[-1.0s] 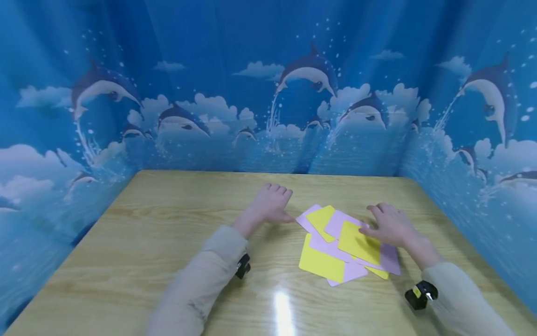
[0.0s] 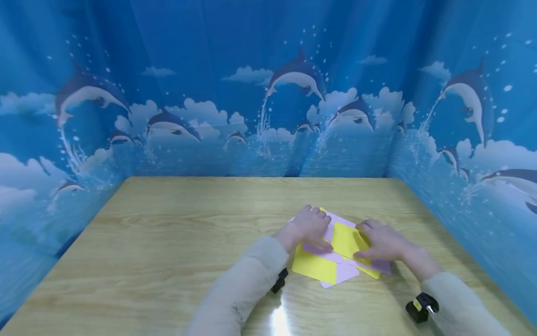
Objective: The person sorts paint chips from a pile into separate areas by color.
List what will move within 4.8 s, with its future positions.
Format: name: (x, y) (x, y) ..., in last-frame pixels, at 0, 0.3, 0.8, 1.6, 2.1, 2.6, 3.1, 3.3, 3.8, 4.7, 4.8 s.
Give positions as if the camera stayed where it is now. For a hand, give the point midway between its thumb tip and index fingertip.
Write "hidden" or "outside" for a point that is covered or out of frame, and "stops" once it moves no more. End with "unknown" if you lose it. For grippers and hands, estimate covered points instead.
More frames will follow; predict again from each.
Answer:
yellow paint chip: (349, 243) (347, 242) (346, 244) (347, 243) (347, 244) (347, 244) (347, 244) (347, 243) (341, 236) (314, 227) (310, 227)
left hand: (330, 236) (337, 240) (341, 242) unknown
right hand: (355, 242) (353, 244) (350, 246) (351, 245) (350, 245) (349, 245) (350, 246) (350, 244) (346, 239) (324, 232) (320, 231)

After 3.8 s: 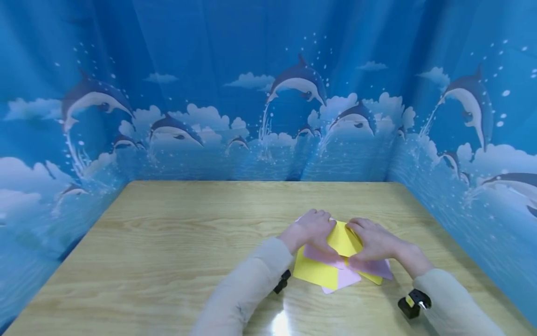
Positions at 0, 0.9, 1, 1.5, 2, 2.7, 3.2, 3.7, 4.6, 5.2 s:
yellow paint chip: (342, 240) (315, 230) (312, 230) (290, 226) (266, 220) (252, 223) stops
left hand: (337, 242) (304, 234) (300, 233) (280, 229) (257, 224) (245, 226) (243, 229) (245, 225) (262, 220) (285, 223)
right hand: (347, 243) (325, 235) (321, 234) (300, 230) (276, 222) (260, 224) (254, 228) (254, 225) (288, 217) (315, 222)

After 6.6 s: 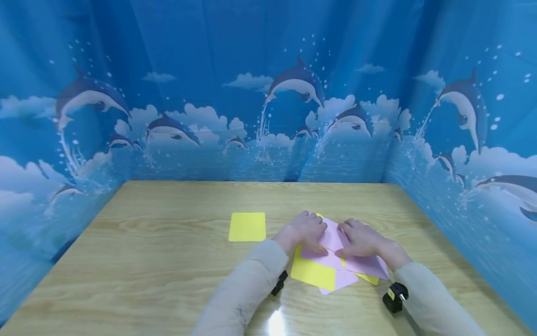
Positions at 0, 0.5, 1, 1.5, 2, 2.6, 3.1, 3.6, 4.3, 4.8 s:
pink paint chip: (332, 237) (334, 241) (337, 243) (337, 244) (337, 243) (333, 236) (320, 235) (297, 236) (264, 245) (251, 260)
left hand: (325, 241) (328, 245) (331, 246) (331, 247) (332, 247) (326, 243) (310, 239) (287, 239) (253, 251) (241, 266)
right hand: (337, 239) (338, 244) (340, 247) (342, 246) (341, 246) (336, 242) (325, 239) (304, 239) (276, 249) (263, 263)

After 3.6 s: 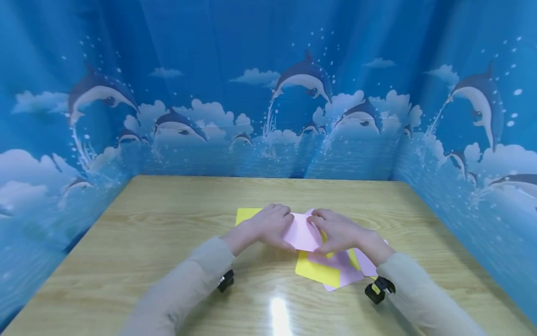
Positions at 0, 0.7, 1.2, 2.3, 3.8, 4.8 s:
pink paint chip: (302, 232) (269, 240) (256, 256) (252, 256) (277, 252) (277, 252)
left hand: (292, 236) (258, 247) (246, 261) (245, 263) (273, 239) (305, 231)
right hand: (310, 236) (281, 245) (268, 259) (261, 262) (301, 236) (325, 234)

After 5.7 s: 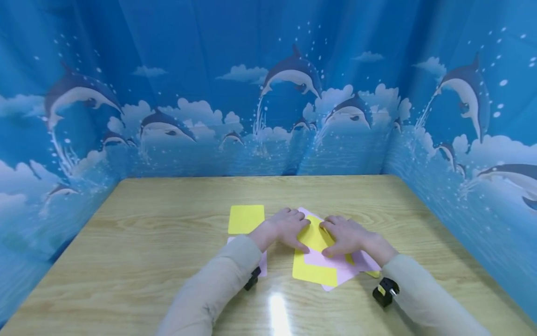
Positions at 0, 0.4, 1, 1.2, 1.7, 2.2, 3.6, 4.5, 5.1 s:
yellow paint chip: (315, 236) (316, 236) (318, 236) (319, 236) (320, 236) (319, 236) (290, 222) (260, 216) (246, 217)
left hand: (310, 236) (310, 236) (312, 236) (312, 236) (313, 237) (312, 237) (283, 221) (251, 219) (238, 219)
right hand: (321, 238) (323, 239) (324, 237) (324, 237) (324, 236) (324, 237) (299, 222) (272, 215) (258, 217)

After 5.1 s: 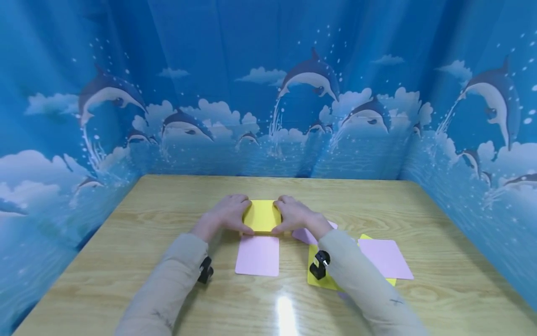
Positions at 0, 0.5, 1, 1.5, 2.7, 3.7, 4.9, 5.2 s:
left hand: (252, 218) (250, 219) (251, 220) (251, 217) (292, 235) (327, 255) stops
right hand: (272, 217) (269, 218) (269, 219) (275, 215) (330, 230) (345, 255) stops

